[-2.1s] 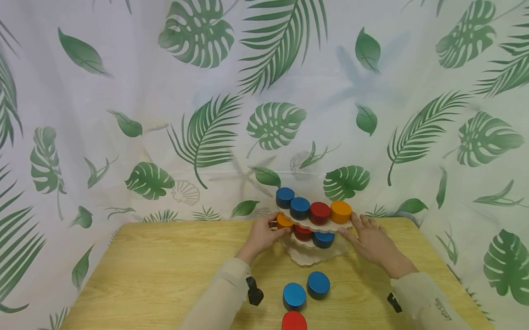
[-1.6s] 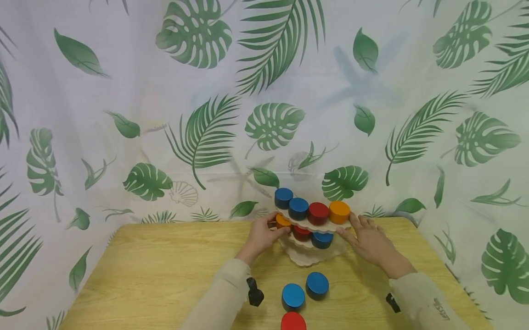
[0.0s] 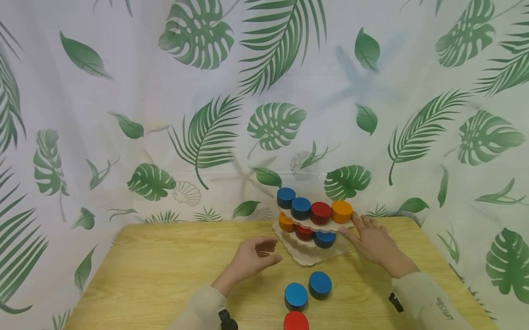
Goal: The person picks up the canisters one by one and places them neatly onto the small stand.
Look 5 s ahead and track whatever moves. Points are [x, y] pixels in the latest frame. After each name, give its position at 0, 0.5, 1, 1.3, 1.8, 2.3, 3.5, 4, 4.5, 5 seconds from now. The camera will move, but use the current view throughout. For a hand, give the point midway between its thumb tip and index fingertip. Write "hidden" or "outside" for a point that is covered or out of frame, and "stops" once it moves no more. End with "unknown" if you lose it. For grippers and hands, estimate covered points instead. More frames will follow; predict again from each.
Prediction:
blue round canister: [296, 296] [296, 296] [296, 296] [297, 297] [297, 297] [296, 297] [290, 269] [287, 260] [284, 251] [285, 247]
left hand: [286, 241] [296, 269] [298, 280] [301, 282] [301, 282] [301, 283] [297, 259] [295, 250] [291, 243] [291, 240]

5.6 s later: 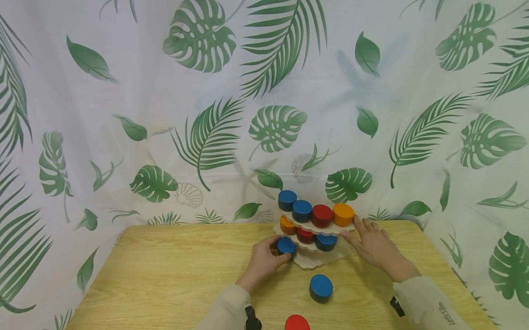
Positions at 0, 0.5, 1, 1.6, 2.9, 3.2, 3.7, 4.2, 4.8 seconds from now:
left hand: [292, 238] [293, 236] [293, 234] [293, 233] [293, 232] [294, 232] [293, 231] [286, 235] [287, 254]

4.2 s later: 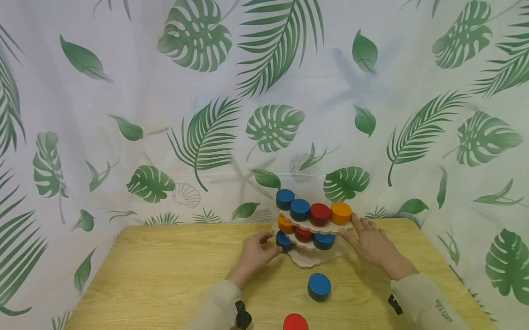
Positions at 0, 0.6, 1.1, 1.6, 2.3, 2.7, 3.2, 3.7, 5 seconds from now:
red round canister: [295, 323] [295, 323] [295, 323] [295, 323] [295, 323] [295, 323] [295, 322] [289, 304] [295, 264]
left hand: [284, 234] [285, 253] [291, 276] [297, 297] [300, 307] [301, 310] [300, 309] [294, 291] [303, 255]

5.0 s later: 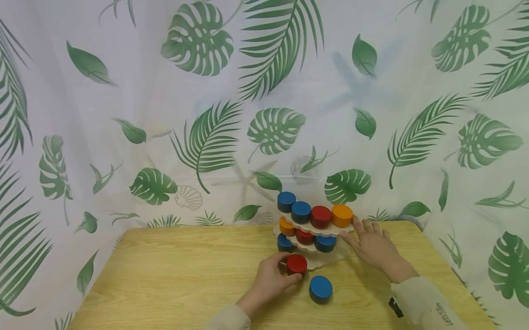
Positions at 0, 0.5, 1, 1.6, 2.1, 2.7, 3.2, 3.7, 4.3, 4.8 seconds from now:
red round canister: [297, 266] [300, 262] [304, 259] stops
left hand: [304, 258] [306, 254] [309, 252] [307, 250] [306, 250] [306, 256] [313, 268] [322, 272] [324, 275] [328, 269]

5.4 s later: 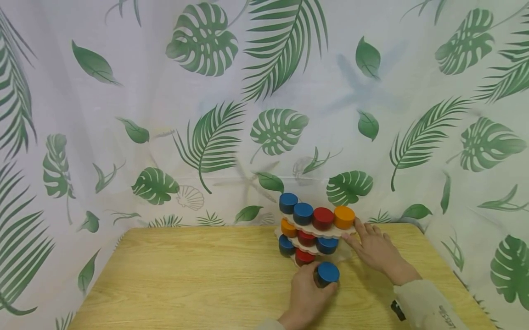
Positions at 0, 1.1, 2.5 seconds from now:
blue round canister: [327, 275] [327, 264] [326, 262]
left hand: [332, 265] [328, 265] [307, 266]

